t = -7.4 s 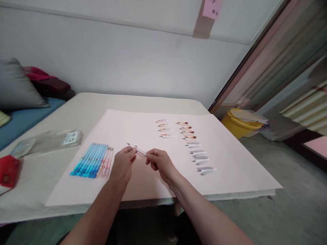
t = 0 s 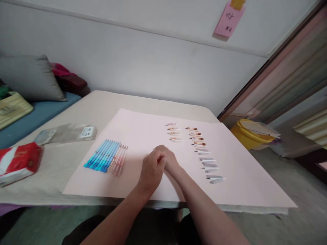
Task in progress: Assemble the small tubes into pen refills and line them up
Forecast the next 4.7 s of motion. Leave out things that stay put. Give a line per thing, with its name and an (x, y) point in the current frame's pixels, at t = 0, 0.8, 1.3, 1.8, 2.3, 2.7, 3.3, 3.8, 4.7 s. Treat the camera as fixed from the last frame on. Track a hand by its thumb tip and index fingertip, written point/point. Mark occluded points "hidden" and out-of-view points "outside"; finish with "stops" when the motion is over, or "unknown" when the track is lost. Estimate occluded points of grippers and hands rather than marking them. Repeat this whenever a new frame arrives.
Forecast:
short pen tip section: (173, 140) (179, 147) (174, 148) (165, 154) (164, 156) (165, 156) (154, 149) (150, 147) (154, 146)
thin white pen refill: (177, 140) (177, 140) (177, 140) (177, 140) (177, 140) (178, 147) (164, 146) (161, 152) (159, 152)
left hand: (163, 158)/(166, 158) (167, 159)/(168, 161) (169, 159)/(168, 159) (159, 154)/(158, 154) (159, 155)/(158, 154) (160, 155)/(159, 155) (149, 148)/(149, 148) (146, 145)/(146, 146) (153, 144)/(151, 147)
right hand: (162, 152)/(160, 151) (185, 147)/(182, 144) (177, 152)/(176, 152) (163, 154)/(163, 153) (176, 148)/(180, 139) (185, 145)/(183, 144) (174, 149)/(173, 150) (171, 154)/(169, 157) (170, 154)/(168, 157)

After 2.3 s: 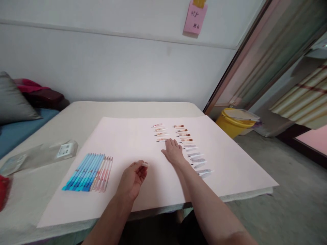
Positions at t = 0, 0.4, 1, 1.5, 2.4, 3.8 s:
short pen tip section: (144, 164) (144, 164) (133, 158) (128, 157) stops
thin white pen refill: (164, 141) (166, 148) (148, 151) (145, 159) (142, 159) (139, 159)
left hand: (143, 163)/(142, 162) (143, 163)/(142, 162) (131, 157)/(131, 157) (128, 155)/(128, 156) (132, 154)/(132, 156) (137, 155)/(138, 158)
right hand: (164, 150)/(167, 140) (171, 146)/(170, 145) (157, 153)/(156, 154) (154, 160)/(152, 162) (153, 160)/(151, 163) (145, 162)/(150, 162)

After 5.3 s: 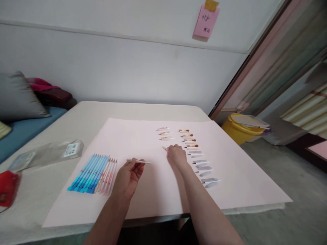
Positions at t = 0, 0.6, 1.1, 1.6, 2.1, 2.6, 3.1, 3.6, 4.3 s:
short pen tip section: (132, 161) (122, 159) (124, 158) (129, 159) (129, 158) (129, 159) (125, 158) stops
thin white pen refill: (140, 162) (131, 158) (133, 159) (137, 161) hidden hidden hidden hidden hidden
patterned pale pen barrel: (167, 149) (153, 161) (152, 162) (147, 164) (146, 163) (146, 163) (143, 163) stops
left hand: (136, 160)/(136, 160) (128, 157)/(127, 158) (130, 156)/(128, 158) (136, 158)/(134, 159) (136, 157)/(135, 158) (136, 157)/(136, 160) (133, 156)/(132, 157) stops
right hand: (171, 151)/(170, 149) (160, 164)/(161, 164) (160, 165)/(162, 166) (155, 167)/(156, 168) (155, 166)/(155, 167) (154, 167)/(154, 167) (150, 164)/(149, 166) (148, 168)/(148, 165) (148, 166)/(146, 170)

